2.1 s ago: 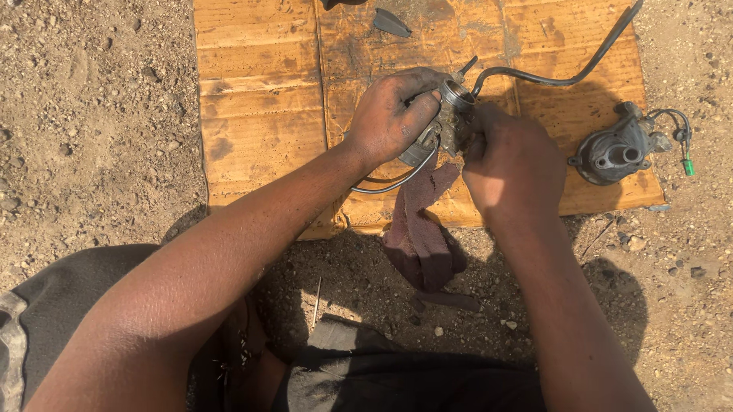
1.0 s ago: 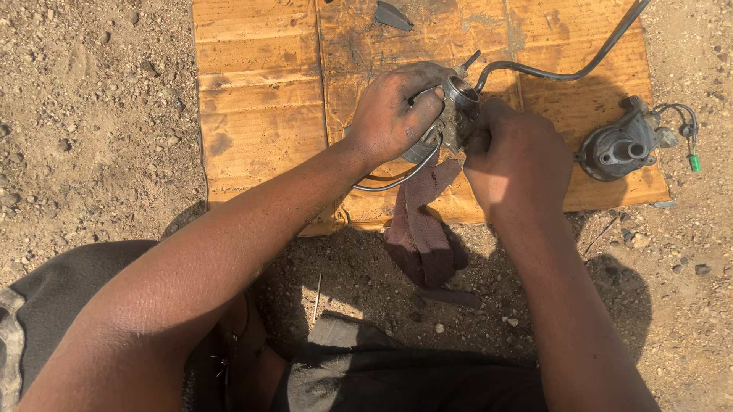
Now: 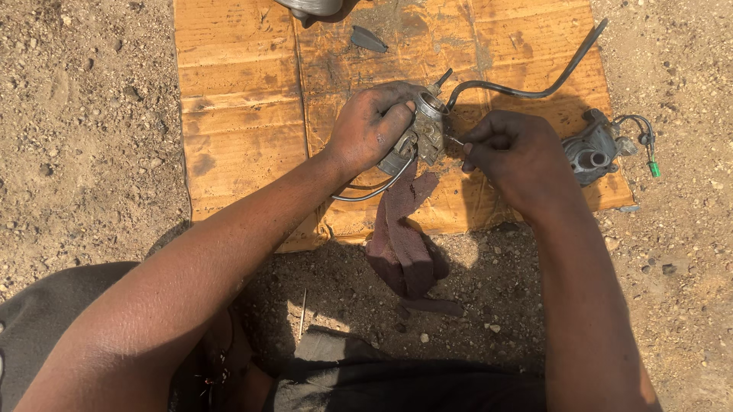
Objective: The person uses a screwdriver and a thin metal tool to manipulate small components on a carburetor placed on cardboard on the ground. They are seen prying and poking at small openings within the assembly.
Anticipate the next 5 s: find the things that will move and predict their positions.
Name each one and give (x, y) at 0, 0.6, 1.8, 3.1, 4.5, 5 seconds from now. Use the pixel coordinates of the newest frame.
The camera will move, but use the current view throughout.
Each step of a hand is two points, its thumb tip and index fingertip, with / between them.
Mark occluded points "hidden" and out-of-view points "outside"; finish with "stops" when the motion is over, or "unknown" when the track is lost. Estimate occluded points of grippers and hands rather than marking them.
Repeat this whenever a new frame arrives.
small green-handled screwdriver: (465, 145) (435, 154) (433, 163) hidden (443, 181) (444, 169)
left hand: (406, 108)/(417, 98) (406, 100)/(405, 118) (406, 99)/(422, 90) (404, 102)/(418, 91) stops
right hand: (467, 152)/(468, 149) (429, 152)/(435, 147) (432, 167)/(431, 160) (428, 162)/(436, 154) (458, 164)/(458, 181) (436, 175)/(444, 163)

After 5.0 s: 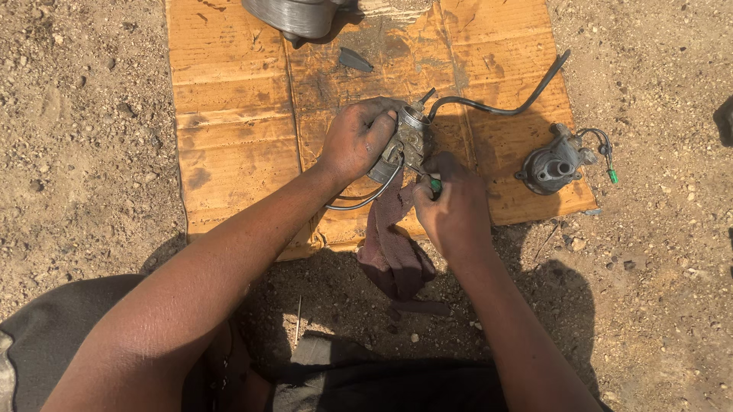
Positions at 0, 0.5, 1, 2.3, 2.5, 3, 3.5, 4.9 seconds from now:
dirty metal carburetor with black hoses: (404, 141) (406, 143) (405, 140) (404, 134) (396, 130) (391, 129) (371, 119) (396, 129)
small green-handled screwdriver: (429, 180) (411, 179) hidden hidden hidden (409, 162) (409, 181) (418, 156)
left hand: (389, 117)/(400, 108) (390, 120)/(401, 110) (388, 114)/(395, 119) (412, 125)/(411, 101) (407, 134)/(392, 93) (381, 154)/(375, 110) (363, 143)/(355, 101) (381, 155)/(375, 116)
right hand: (422, 185)/(429, 174) (417, 187)/(418, 179) (415, 171)/(418, 180) (417, 160)/(415, 151) (417, 162)/(417, 147) (403, 164)/(408, 157) (410, 185)/(407, 165) (426, 162)/(426, 162)

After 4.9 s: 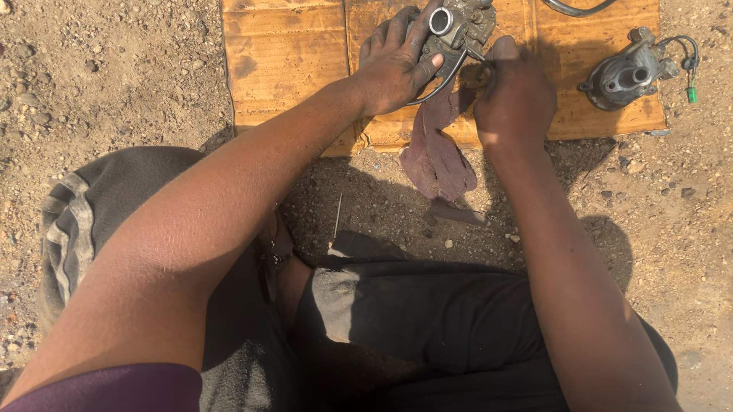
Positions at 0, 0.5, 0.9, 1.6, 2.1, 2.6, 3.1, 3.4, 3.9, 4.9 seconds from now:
small green-handled screwdriver: (483, 62) (481, 65) (479, 67) (467, 74) (474, 69) (480, 64) (471, 61) hidden hidden (464, 89)
right hand: (492, 70)/(493, 69) (480, 78)/(480, 76) (488, 65)/(490, 67) (474, 69)/(475, 70) (488, 60)/(480, 73) (493, 58)/(480, 69) (484, 65)/(472, 71) (484, 66)/(471, 70) (482, 74)/(469, 77) (470, 84)/(455, 86)

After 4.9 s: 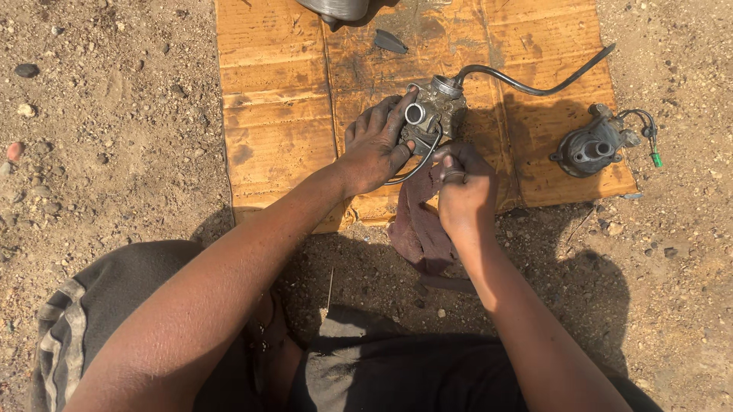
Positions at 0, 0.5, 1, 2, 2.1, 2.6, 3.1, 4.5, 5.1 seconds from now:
small green-handled screwdriver: (444, 164) (462, 144) (452, 142) (440, 171) (462, 148) (459, 141) (461, 139) stops
right hand: (449, 159)/(436, 162) (478, 148)/(463, 151) (471, 149)/(461, 151) (446, 175)/(436, 174) (472, 154)/(463, 153) (467, 148)/(470, 141) (467, 145)/(462, 137) (477, 145)/(465, 132) (470, 134)/(465, 136)

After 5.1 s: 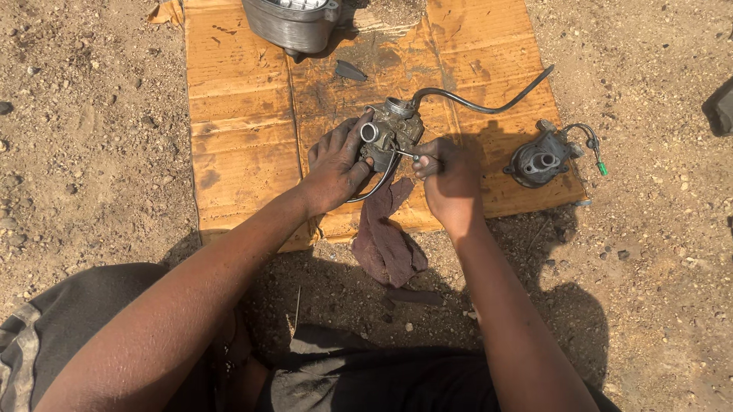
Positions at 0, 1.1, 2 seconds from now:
small green-handled screwdriver: (415, 157) (436, 141) (451, 151)
right hand: (425, 155)/(420, 158) (446, 145)/(438, 137) (459, 153)/(451, 146)

